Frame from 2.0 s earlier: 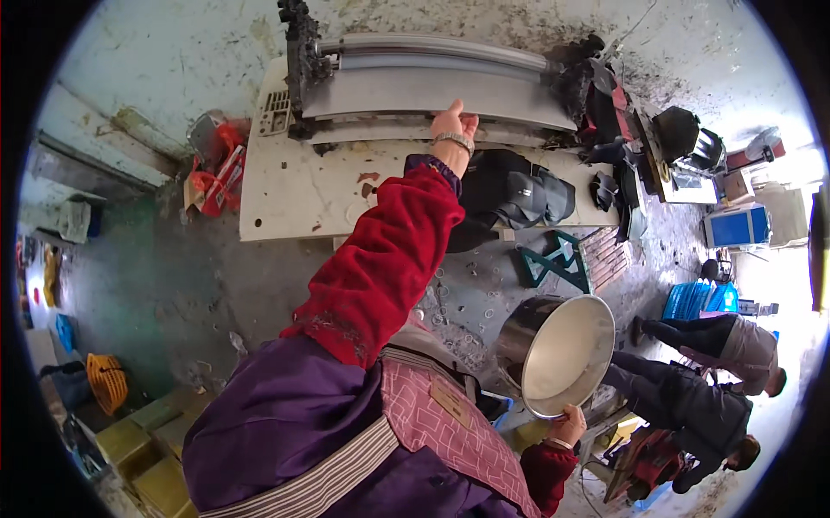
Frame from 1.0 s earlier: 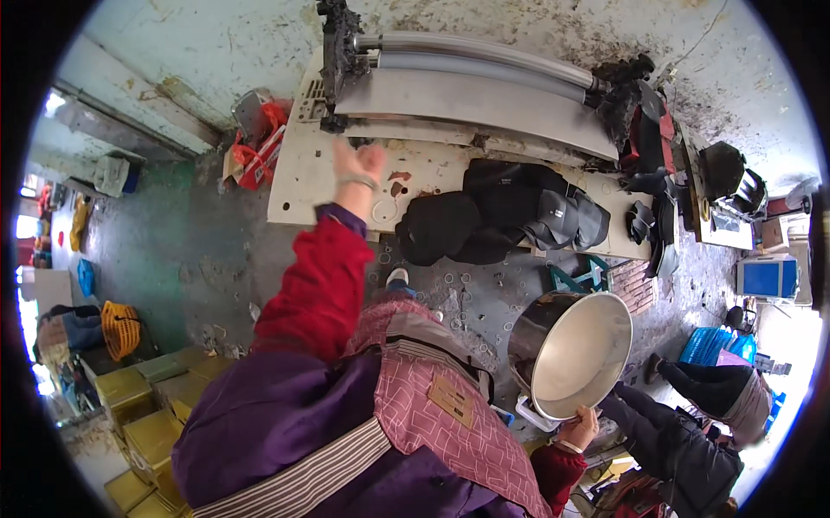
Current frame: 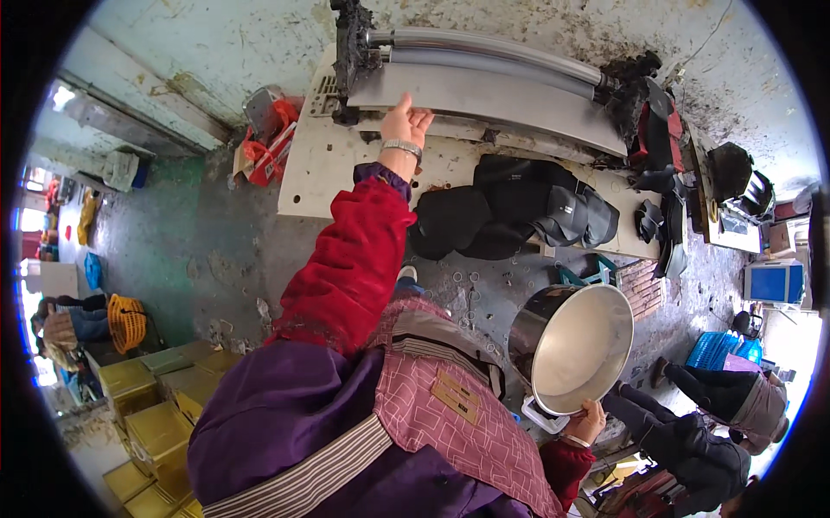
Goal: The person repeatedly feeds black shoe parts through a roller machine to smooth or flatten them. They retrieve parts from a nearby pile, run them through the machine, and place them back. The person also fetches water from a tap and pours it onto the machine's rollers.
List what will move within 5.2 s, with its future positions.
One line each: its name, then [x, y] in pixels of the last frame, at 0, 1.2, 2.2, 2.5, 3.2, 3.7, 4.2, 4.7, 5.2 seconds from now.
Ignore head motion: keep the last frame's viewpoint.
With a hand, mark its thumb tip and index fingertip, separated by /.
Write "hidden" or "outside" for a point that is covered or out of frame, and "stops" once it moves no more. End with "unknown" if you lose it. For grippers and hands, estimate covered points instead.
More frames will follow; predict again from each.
steel pot: [573, 350] [569, 348] [531, 316] [538, 317] [552, 337] [545, 313] [495, 246] [426, 184] [434, 173]
long metal plate: [493, 98] [489, 98] [486, 97] [483, 75] [413, 190] [352, 192] [329, 159] stops
left hand: [400, 94]/[408, 100] [326, 108]/[342, 111] [399, 99]/[411, 104] [410, 81]/[405, 82] [301, 185]/[302, 186] [269, 217]/[275, 220] [354, 227]/[371, 202] [361, 207]/[373, 176] [368, 197]/[377, 174]
right hand: [589, 401]/[588, 405] [586, 400]/[586, 400] [571, 364]/[567, 362] [573, 368]/[569, 367] [583, 389]/[579, 384] [584, 366]/[579, 361] [557, 287]/[550, 286] [501, 204]/[496, 211] [511, 182]/[505, 189]

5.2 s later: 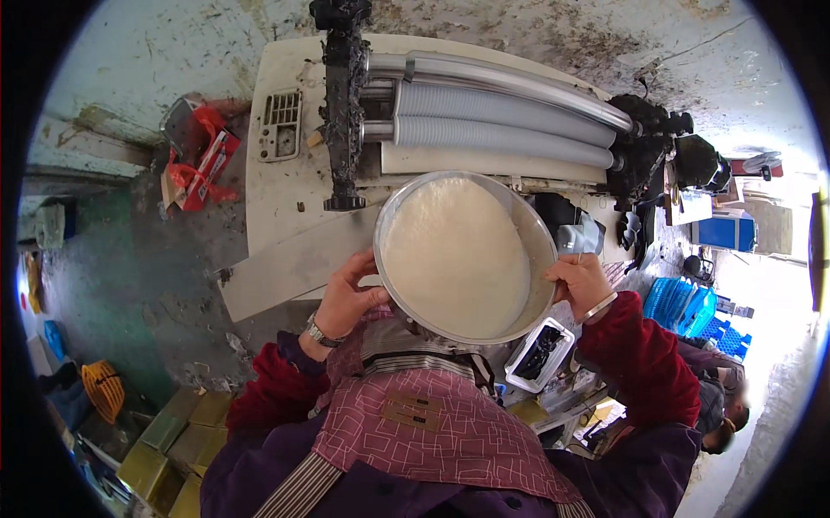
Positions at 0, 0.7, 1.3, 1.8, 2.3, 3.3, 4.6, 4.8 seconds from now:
steel pot: [464, 258] [466, 250] [469, 248] [470, 248] [472, 248] [476, 249] [464, 253] [424, 313]
left hand: [390, 296]/[382, 251] [392, 285]/[382, 241] [394, 285]/[384, 244] [394, 285]/[383, 245] [396, 286]/[385, 247] [399, 287]/[391, 252] [400, 299]/[381, 242] [405, 322]/[374, 260]
right hand: [551, 268]/[544, 275] [556, 257]/[551, 266] [560, 253]/[554, 264] [562, 251]/[556, 263] [562, 248]/[559, 261] [562, 243]/[557, 255] [554, 255]/[547, 257] [561, 256]/[553, 256]

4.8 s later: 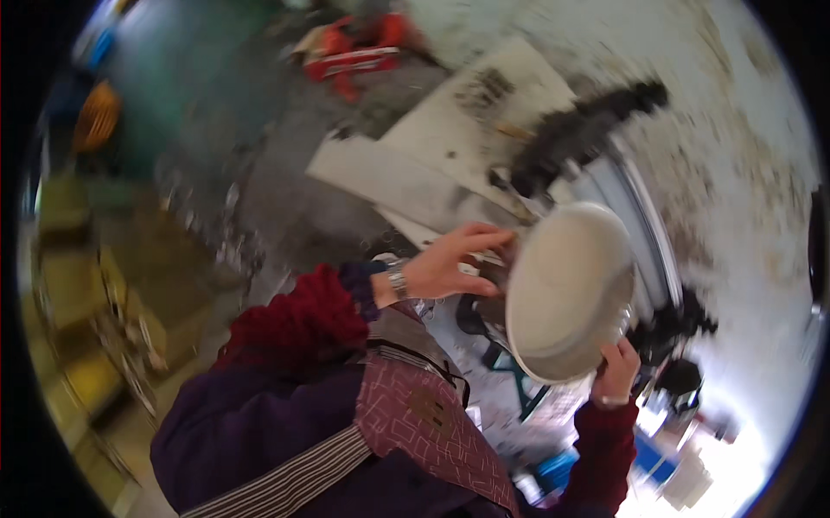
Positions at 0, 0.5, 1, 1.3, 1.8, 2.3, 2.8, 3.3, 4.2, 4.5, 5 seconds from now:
steel pot: [564, 293] [210, 481] [209, 423] [242, 394] [259, 382] [241, 388] hidden hidden hidden hidden hidden
long metal plate: [409, 188] [409, 188] [409, 188] [409, 188] [409, 188] [409, 188] [409, 188] [449, 208] [595, 306] [600, 283] [595, 274]
left hand: [492, 298]/[509, 238] [314, 364]/[288, 317] [294, 430]/[288, 431] [384, 469]/[387, 469] [414, 450]/[422, 447] [293, 443]/[293, 442] [303, 252]/[308, 255] [286, 144]/[290, 143] [461, 216]/[475, 196] [487, 191]/[499, 200] [495, 182]/[508, 187]
right hand: [607, 345]/[600, 342] [474, 306]/[466, 297] [267, 332]/[268, 332] [270, 341]/[272, 339] [273, 343]/[271, 340] [308, 312]/[312, 308] [470, 331]/[468, 335] [524, 261]/[529, 260] [630, 364]/[634, 364] stops

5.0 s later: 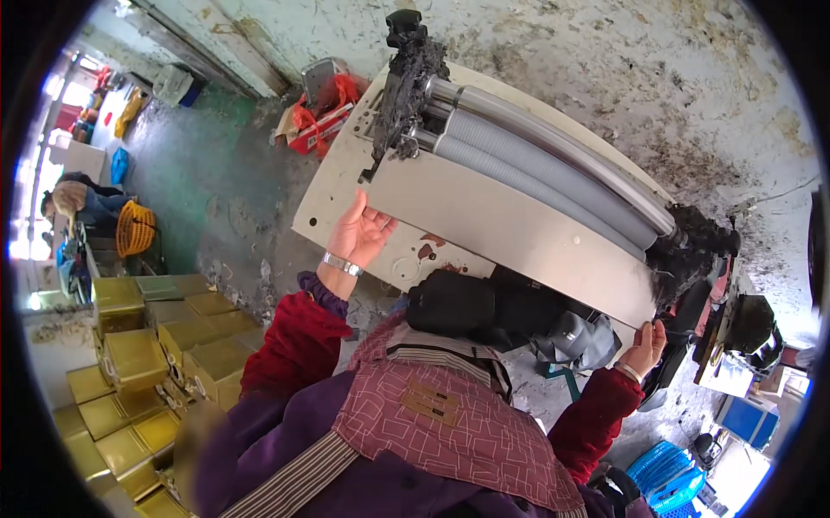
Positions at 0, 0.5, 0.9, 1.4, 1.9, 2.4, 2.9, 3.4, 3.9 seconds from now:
long metal plate: [516, 233] [515, 230] [522, 229] [509, 219] [513, 212] [508, 217] [511, 222] [520, 207] [520, 200]
left hand: [354, 192]/[373, 190] [382, 188]/[396, 186] [384, 187]/[397, 186] [375, 179]/[383, 184] [376, 171]/[388, 168] [372, 173]/[385, 169] [379, 170]/[393, 168] [386, 166]/[398, 165] [390, 173]/[402, 175]
right hand: [649, 326]/[658, 322] [631, 318]/[624, 315] [631, 314]/[625, 312] [627, 305]/[622, 308] [630, 300]/[625, 304] [633, 303]/[627, 304] [638, 307]/[633, 309] [646, 293]/[640, 291] [648, 301]/[642, 297]

